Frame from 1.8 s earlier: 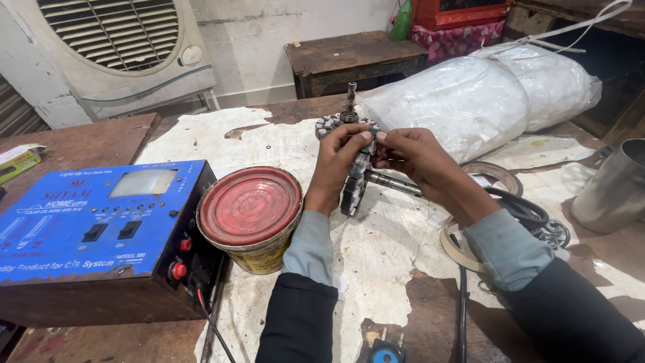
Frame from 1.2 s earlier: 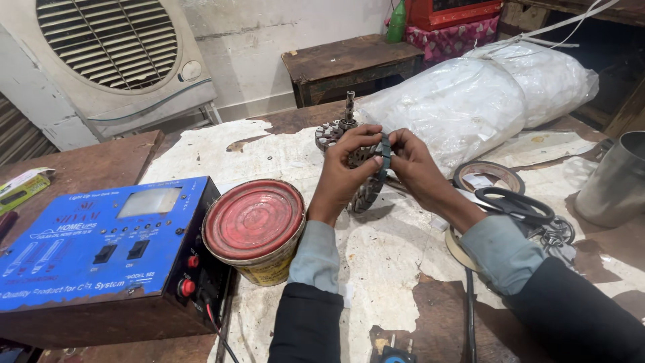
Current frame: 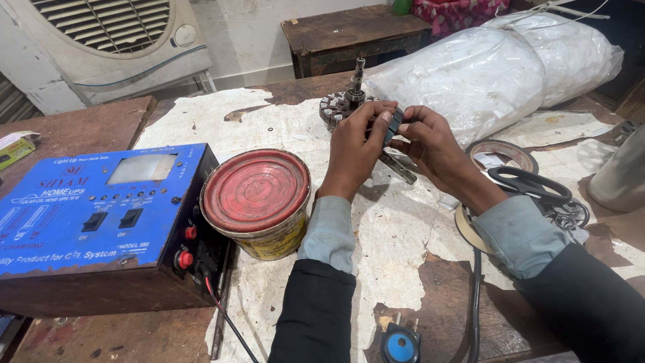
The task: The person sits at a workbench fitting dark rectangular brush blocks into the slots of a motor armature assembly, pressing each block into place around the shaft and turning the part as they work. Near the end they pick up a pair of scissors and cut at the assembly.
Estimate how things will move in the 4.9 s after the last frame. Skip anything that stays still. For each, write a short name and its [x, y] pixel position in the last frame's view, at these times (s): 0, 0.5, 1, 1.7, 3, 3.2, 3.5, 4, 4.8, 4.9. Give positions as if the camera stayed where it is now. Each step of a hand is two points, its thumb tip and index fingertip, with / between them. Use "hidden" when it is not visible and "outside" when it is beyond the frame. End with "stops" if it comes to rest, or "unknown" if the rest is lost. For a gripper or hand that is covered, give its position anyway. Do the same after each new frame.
slotted round motor armature with steel shaft: [377, 144] [374, 146] [376, 147] [373, 148] [370, 140] [368, 142] [362, 143] stops
left hand: [386, 111]/[395, 105] [383, 115]/[391, 106] [384, 117]/[391, 110] [382, 117]/[389, 111] [386, 137]/[388, 100] [380, 139]/[381, 101] [360, 135]/[361, 101] stops
right hand: [399, 121]/[396, 113] [396, 123]/[386, 115] [396, 134]/[384, 128] [397, 128]/[387, 128] [406, 119]/[393, 118] [404, 123]/[390, 119] [397, 131]/[381, 119] [377, 151]/[377, 107] [377, 150]/[385, 110] [378, 151]/[383, 106]

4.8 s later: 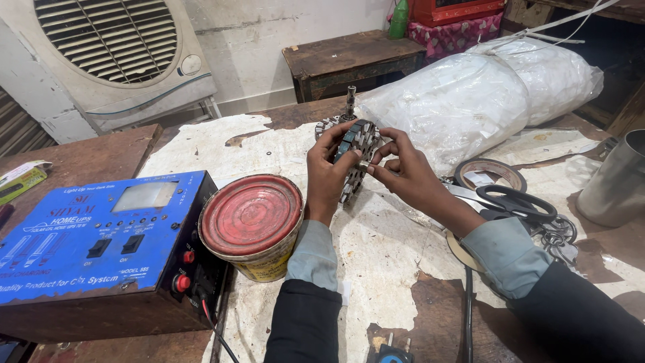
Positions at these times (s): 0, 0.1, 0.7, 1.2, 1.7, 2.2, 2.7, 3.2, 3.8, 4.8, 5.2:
slotted round motor armature with steel shaft: [356, 161] [356, 162] [356, 160] [352, 156] [362, 155] [370, 158] stops
left hand: [356, 154]/[356, 124] [356, 154]/[357, 124] [357, 153]/[357, 123] [346, 134]/[341, 126] [361, 136]/[363, 133] [367, 136]/[372, 128] [375, 139]/[380, 128] [374, 141]/[380, 130] [385, 147]/[386, 134] [377, 142]/[379, 132] [364, 148]/[369, 134]
right hand: [371, 169]/[378, 130] [371, 170]/[375, 126] [371, 170]/[372, 125] [369, 170]/[364, 139] [380, 148]/[380, 139] [391, 135]/[400, 129] [397, 136]/[407, 130] [397, 137]/[406, 130] [401, 138]/[408, 134] [397, 139]/[406, 123] [379, 150]/[374, 141]

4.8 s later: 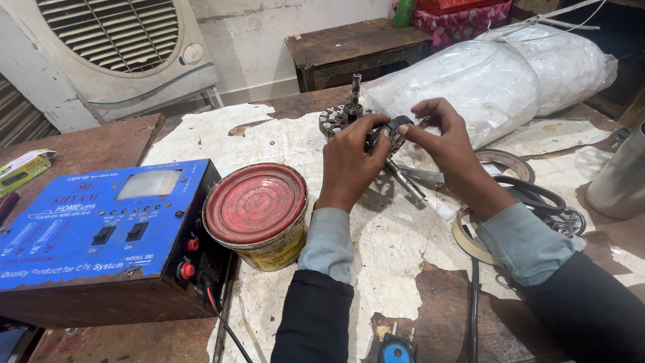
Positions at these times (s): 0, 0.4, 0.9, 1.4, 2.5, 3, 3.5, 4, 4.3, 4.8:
left hand: [384, 132]/[386, 122] [371, 138]/[376, 124] [381, 139]/[376, 129] [383, 135]/[374, 128] [384, 125]/[382, 123] [386, 135]/[382, 121] [398, 136]/[393, 124] [398, 140]/[389, 123] [403, 140]/[391, 124] [391, 133]/[391, 128]
right hand: [404, 129]/[413, 112] [386, 140]/[380, 131] [386, 139]/[382, 135] [384, 138]/[380, 134] [389, 139]/[386, 133] [391, 137]/[391, 130] [399, 141]/[398, 115] [396, 138]/[406, 109] [400, 138]/[405, 133] [405, 136]/[402, 129]

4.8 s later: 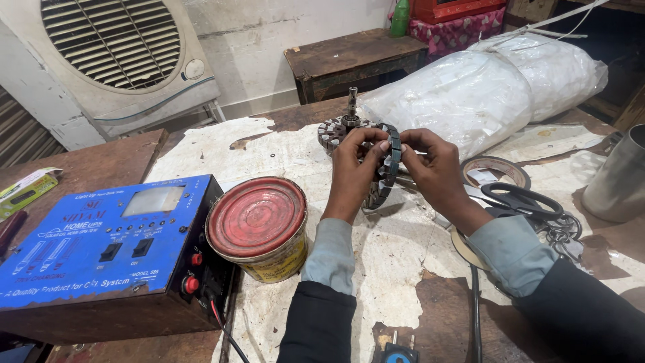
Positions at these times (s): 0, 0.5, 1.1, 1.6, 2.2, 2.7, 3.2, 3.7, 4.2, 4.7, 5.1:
left hand: [387, 145]/[387, 140] [390, 146]/[391, 141] [393, 141]/[393, 138] [393, 146]/[392, 149] [391, 147]/[388, 145] [392, 145]/[388, 142] [389, 146]/[387, 147] [390, 147]/[388, 150] [398, 144]/[393, 150] [400, 133]/[388, 149] [423, 159]/[390, 146]

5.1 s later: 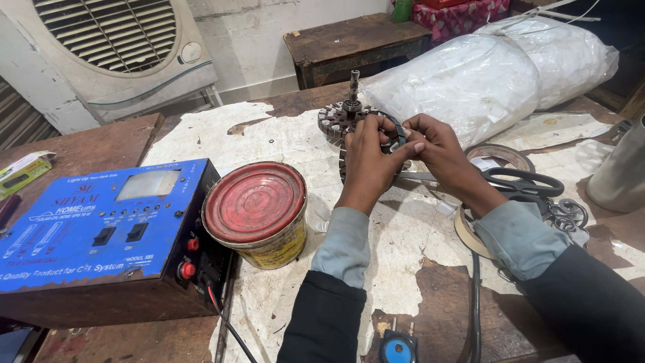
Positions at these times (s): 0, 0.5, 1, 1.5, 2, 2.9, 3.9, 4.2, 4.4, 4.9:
slotted round motor armature with steel shaft: [376, 153] [374, 150] [361, 147] [361, 152] [360, 151] [359, 149] [365, 147] [366, 146] [363, 147] [361, 147]
large black-handled scissors: [481, 183] [481, 183] [470, 186] stops
small white insulating paper piece: hidden hidden hidden hidden hidden [348, 262] [389, 125] [386, 134] [379, 129] [380, 128]
left hand: [424, 146]/[391, 133] [406, 150]/[392, 133] [377, 142]/[370, 128] [368, 142]/[364, 130] [370, 139]/[369, 123] [376, 137]/[367, 123] [385, 133]/[382, 122] [382, 132]/[381, 127] [376, 131]/[376, 126] [379, 133]/[376, 131]
right hand: [398, 127]/[393, 128] [398, 130]/[389, 123] [414, 131]/[418, 123] [420, 155]/[410, 139] [424, 146]/[414, 123] [357, 267]/[353, 260] [396, 129]/[393, 118] [391, 130]/[392, 129] [384, 148]/[386, 122] [387, 148]/[385, 122]

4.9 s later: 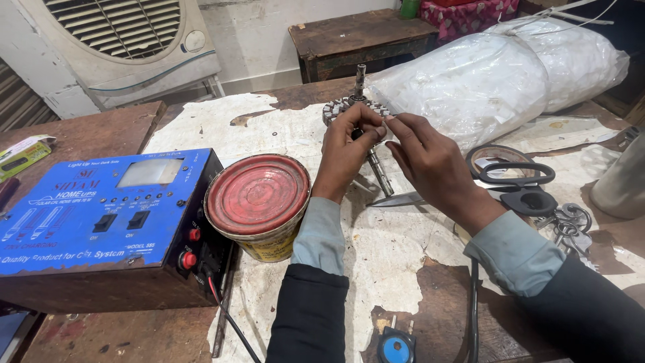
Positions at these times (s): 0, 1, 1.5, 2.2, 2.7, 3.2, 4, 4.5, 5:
small white insulating paper piece: [385, 126] [396, 128] [386, 130] [366, 114] [371, 109] [374, 109] [373, 108] hidden hidden
left hand: [383, 131]/[381, 128] [379, 131]/[376, 120] [372, 128]/[371, 116] [352, 109]/[359, 106] [359, 108]/[367, 105] [360, 108]/[370, 103] [359, 109]/[368, 106] [355, 109]/[363, 105] [360, 111]/[355, 105]
right hand: [391, 146]/[391, 120] [401, 132]/[400, 129] [391, 132]/[392, 128] [373, 115]/[374, 108] [382, 111]/[385, 105] [382, 111]/[388, 113] [381, 111]/[383, 112] [427, 112]/[431, 111] [413, 136]/[417, 134]

